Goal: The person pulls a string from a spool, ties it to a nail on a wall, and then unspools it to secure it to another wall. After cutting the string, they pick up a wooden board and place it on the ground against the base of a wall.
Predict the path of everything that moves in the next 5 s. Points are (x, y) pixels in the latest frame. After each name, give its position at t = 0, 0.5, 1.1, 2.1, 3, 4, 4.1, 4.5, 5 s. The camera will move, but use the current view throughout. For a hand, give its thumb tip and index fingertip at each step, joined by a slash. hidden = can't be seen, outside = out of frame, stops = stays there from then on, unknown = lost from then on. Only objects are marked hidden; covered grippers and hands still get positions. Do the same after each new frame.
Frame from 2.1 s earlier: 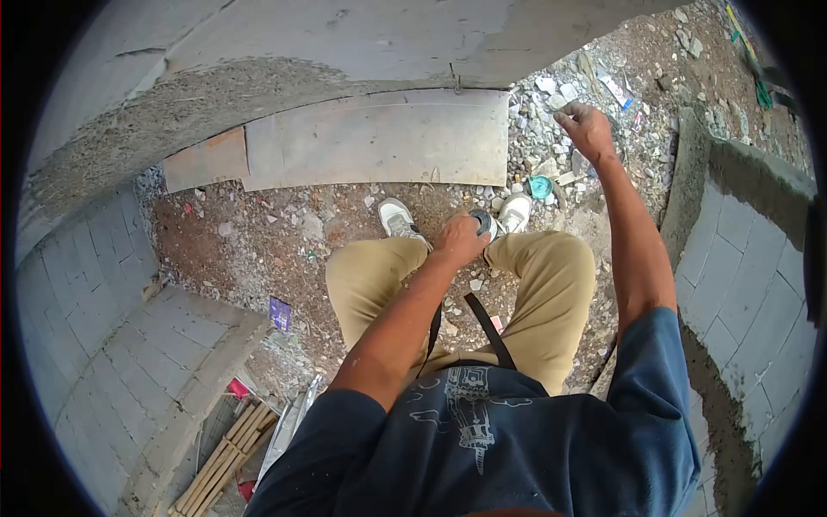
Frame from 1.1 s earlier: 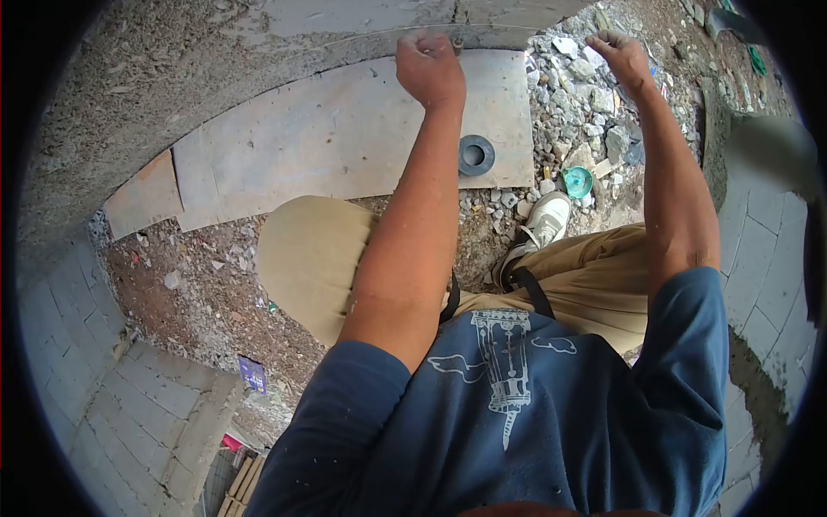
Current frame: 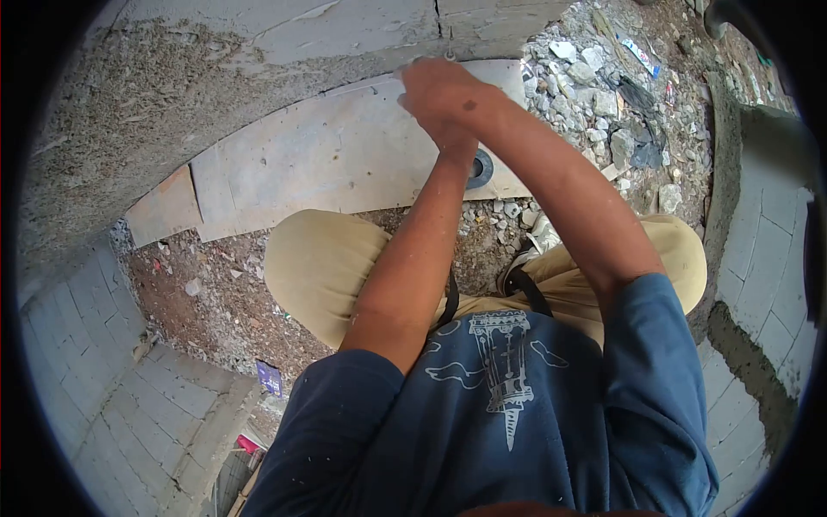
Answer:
thin white guide string: (469, 55) (443, 68) hidden (331, 87) (318, 92) (370, 72) (391, 66) (433, 44) (444, 38)
left hand: (469, 93)/(447, 80) (451, 91)/(440, 88) (390, 97)/(378, 101) (310, 97)/(319, 94) (303, 104)/(307, 112) (357, 82)/(354, 92) (374, 77)/(370, 86) (418, 49)/(419, 59) (429, 40)/(433, 48)
right hand: (404, 95)/(408, 91) (447, 64)/(447, 64) (373, 79)/(371, 92) (340, 90)/(329, 89) (344, 84)/(341, 81) (387, 68)/(387, 74) (408, 65)/(407, 68) (451, 43)/(446, 45) (460, 40)/(454, 41)

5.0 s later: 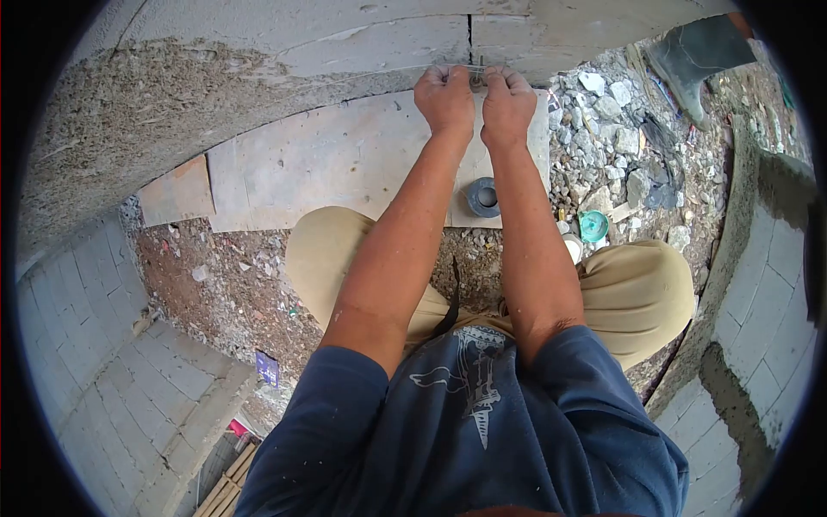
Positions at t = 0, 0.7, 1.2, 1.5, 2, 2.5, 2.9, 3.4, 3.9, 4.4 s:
dark spool of white string: (485, 196) (485, 196) (485, 196) (485, 196) (485, 196) (485, 196) (485, 196) (485, 196) (485, 196) (598, 129)
thin white guide string: (474, 67) (498, 70) (502, 76) (501, 77) (487, 76) (484, 70) (473, 67) (467, 72) (458, 94) (459, 86)
left hand: (459, 68)/(462, 77) (473, 65)/(476, 77) (472, 78)/(474, 81) (478, 75)/(472, 69) (464, 68)/(465, 67) (474, 68)/(479, 73) (453, 65)/(459, 70) (442, 68)/(446, 72) (449, 88)/(447, 94) (477, 108)/(471, 113)
right hand: (490, 72)/(485, 71) (517, 75)/(514, 74) (532, 89)/(531, 89) (529, 92)/(528, 92) (547, 84)/(536, 83) (497, 67)/(497, 67) (491, 67)/(492, 80) (484, 81)/(485, 87) (505, 149)/(526, 135) (590, 111)/(611, 128)

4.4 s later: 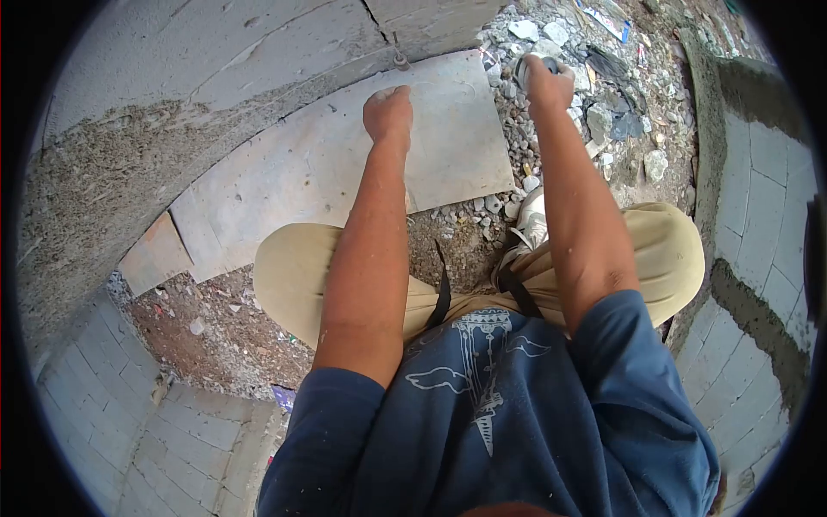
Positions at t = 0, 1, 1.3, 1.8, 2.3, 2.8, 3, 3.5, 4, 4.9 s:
dark spool of white string: (538, 71) (517, 3) hidden hidden hidden hidden hidden hidden hidden hidden
thin white guide string: (382, 70) (379, 55) (371, 53) (341, 67) (330, 71) (336, 69) (338, 67) (345, 62) hidden hidden
metal plumb bob with cord: (401, 61) (401, 61) (401, 61) (389, 50) (367, 46) (357, 45) (390, 60) (464, 103) (453, 103) hidden
left hand: (407, 86)/(404, 93) (389, 65)/(381, 64) (384, 55)/(380, 48) (385, 64)/(375, 58) (354, 54)/(358, 54) (359, 57)/(365, 59) (363, 57)/(370, 55) (364, 59)/(371, 61) (399, 124)/(401, 137) unknown
right hand: (526, 56)/(553, 68) (461, 84)/(461, 79) (401, 47)/(396, 33) (382, 18)/(383, 10) outside outside unknown

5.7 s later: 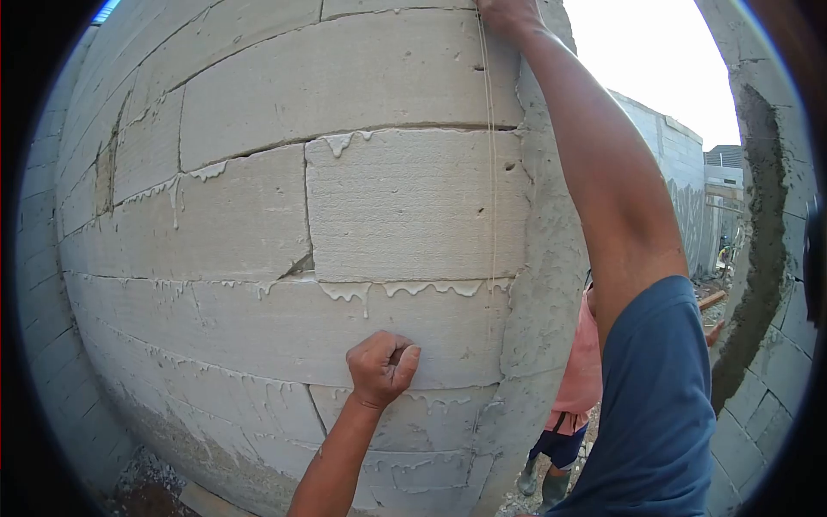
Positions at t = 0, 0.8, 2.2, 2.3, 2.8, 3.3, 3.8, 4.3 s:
left hand: (413, 349)/(405, 352) (419, 361)/(406, 351) outside outside outside (300, 501)/(308, 502) outside outside
right hand: outside outside outside outside (464, 490)/(460, 494) outside unknown

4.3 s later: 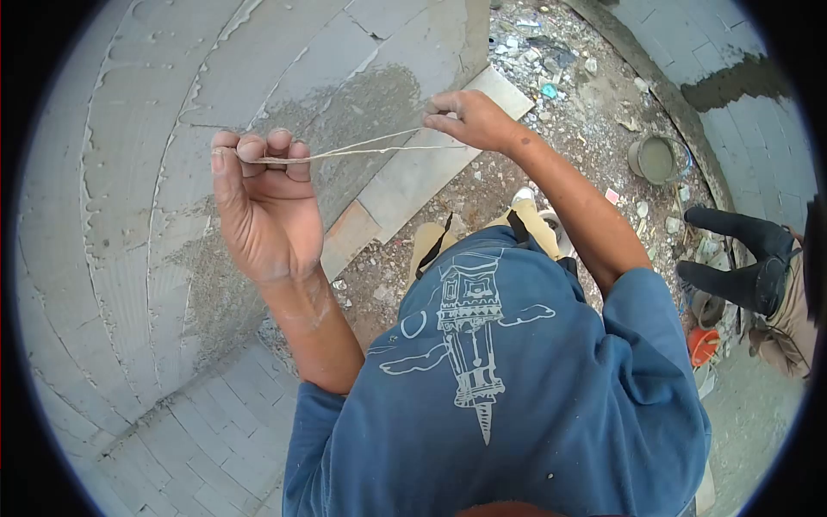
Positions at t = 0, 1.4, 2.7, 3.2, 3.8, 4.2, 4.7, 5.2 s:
metal plumb bob with cord: (465, 99) (465, 99) hidden hidden (330, 269) (342, 325) (336, 363) (338, 360)
left hand: (216, 164)/(224, 146) (274, 375)/(288, 396) unknown
right hand: (430, 120)/(430, 115) (251, 187)/(249, 180) (524, 86)/(516, 78) (585, 198)/(578, 197) (368, 303)/(352, 297) (346, 364)/(340, 359) (337, 341)/(340, 337) (354, 365)/(355, 360)

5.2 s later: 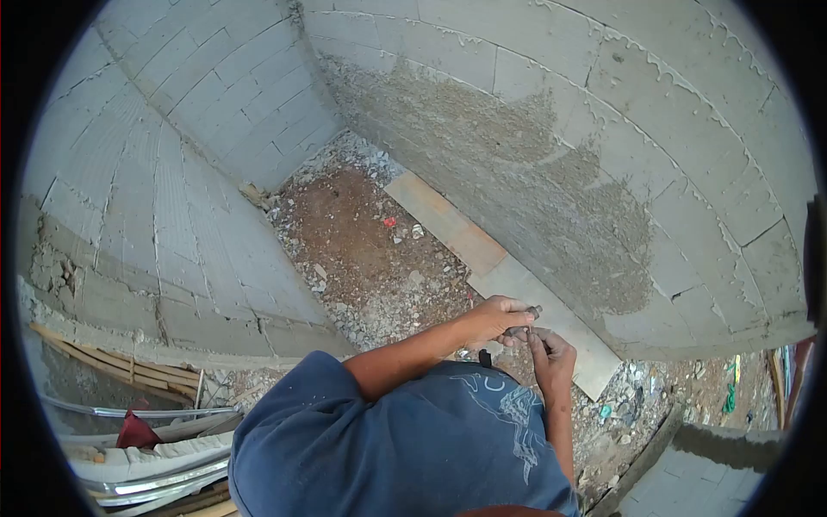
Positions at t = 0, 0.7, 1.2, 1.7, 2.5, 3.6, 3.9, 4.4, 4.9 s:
metal plumb bob with cord: (527, 315) (550, 331) (569, 344) (599, 342) (591, 363) (612, 346) (615, 348) (608, 363) (587, 373)
left hand: (532, 314)/(533, 320) (554, 325)/(553, 331) (593, 334)/(582, 335) (621, 341)/(603, 345) (620, 345)/(591, 338) (644, 340)/(617, 340) (645, 342)/(624, 348) (633, 362)/(617, 362) (612, 354)/(591, 367)
right hand: (530, 335)/(527, 333) (546, 352)/(547, 352) (598, 366)/(591, 366) (575, 375)/(568, 379) (617, 388)/(612, 392) (597, 384)/(594, 388) (589, 385)/(587, 385) (643, 389)/(637, 392) (617, 383)/(604, 384)

